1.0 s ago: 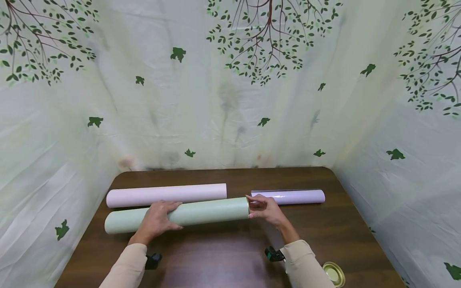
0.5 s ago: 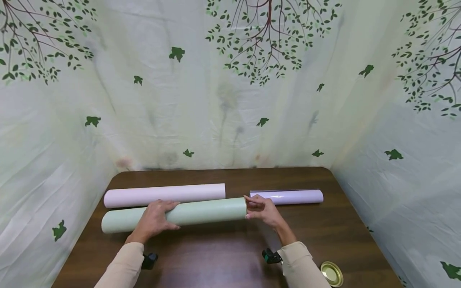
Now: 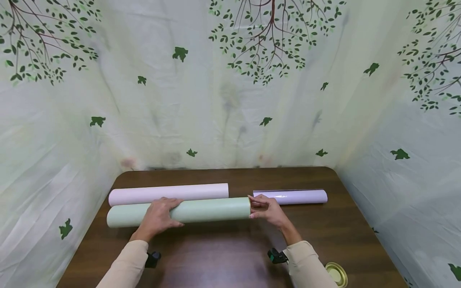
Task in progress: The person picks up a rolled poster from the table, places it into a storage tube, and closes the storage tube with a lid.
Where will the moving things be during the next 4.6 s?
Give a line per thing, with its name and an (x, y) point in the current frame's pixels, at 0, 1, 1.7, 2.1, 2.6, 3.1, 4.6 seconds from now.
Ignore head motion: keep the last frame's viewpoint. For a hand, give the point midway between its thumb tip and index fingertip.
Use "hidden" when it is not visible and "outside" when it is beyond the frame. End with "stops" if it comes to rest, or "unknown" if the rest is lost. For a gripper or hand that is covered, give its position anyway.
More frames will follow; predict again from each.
light green storage tube: (179, 212) (177, 215) (175, 212) (172, 213) (169, 215) (169, 217) (168, 219)
left hand: (177, 213) (176, 214) (173, 212) (172, 213) (168, 215) (168, 217) (176, 212)
right hand: (243, 207) (229, 209) (218, 208) (216, 210) (211, 214) stops

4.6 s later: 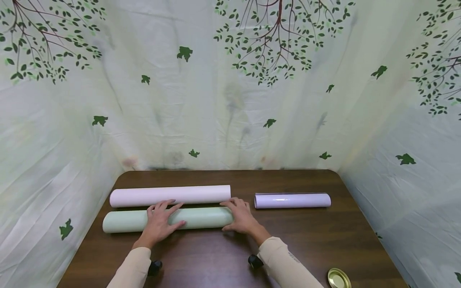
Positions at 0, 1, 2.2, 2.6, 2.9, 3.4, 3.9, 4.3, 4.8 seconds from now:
left hand: (178, 212) (172, 190) (169, 194) stops
right hand: (215, 216) (260, 196) (289, 201) (289, 202) (289, 202) (289, 202) (288, 201) (291, 198) (296, 195)

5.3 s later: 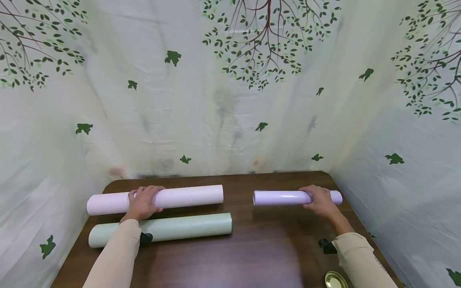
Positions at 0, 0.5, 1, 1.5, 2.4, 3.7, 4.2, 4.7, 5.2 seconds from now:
pale pink storage tube: (156, 199) (151, 198) (147, 199) (147, 209) (154, 216) hidden (157, 218) stops
rolled lavender poster: (297, 198) (296, 196) (294, 194) (290, 197) (281, 207) (272, 211) (267, 210) (263, 211) (259, 212)
left hand: (157, 199) (154, 197) (149, 199) (148, 209) (153, 217) unknown
right hand: (293, 198) (292, 196) (291, 195) (288, 197) (278, 207) (269, 211) (264, 211) (259, 212) (255, 213)

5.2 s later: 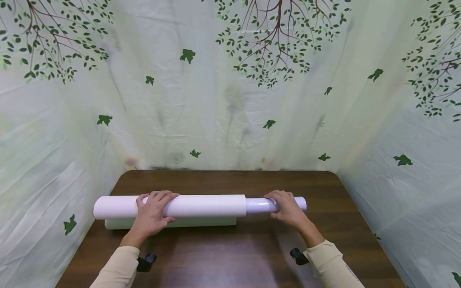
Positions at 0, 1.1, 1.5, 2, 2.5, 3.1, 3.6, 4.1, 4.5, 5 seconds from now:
right hand: (260, 206) (247, 204) (243, 203) (241, 203) (242, 203) (252, 198) (275, 193) (277, 198) (275, 198) (273, 198)

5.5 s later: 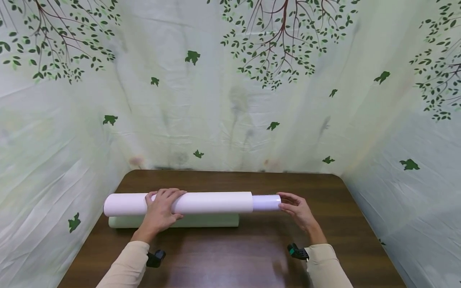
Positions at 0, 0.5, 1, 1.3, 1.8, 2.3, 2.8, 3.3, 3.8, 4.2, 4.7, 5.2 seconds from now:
right hand: (272, 199) (265, 199) (259, 199) (258, 200) (253, 200) (249, 199) (247, 200) (253, 201) (276, 206) (297, 220) (315, 244) (326, 265)

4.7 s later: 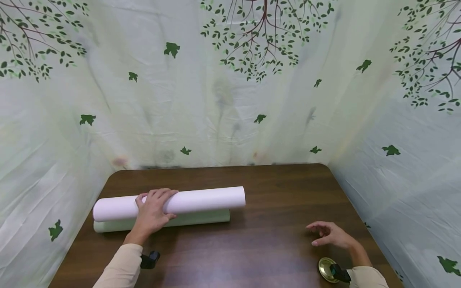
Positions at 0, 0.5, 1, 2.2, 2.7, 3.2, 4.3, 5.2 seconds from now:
gold metal lid: (329, 270) (329, 270) (329, 268) (328, 259) (319, 250) (310, 236) (278, 204) (261, 193)
right hand: (304, 234) (315, 253) (313, 263) (315, 257) (306, 249) (297, 234) (268, 204) (253, 193)

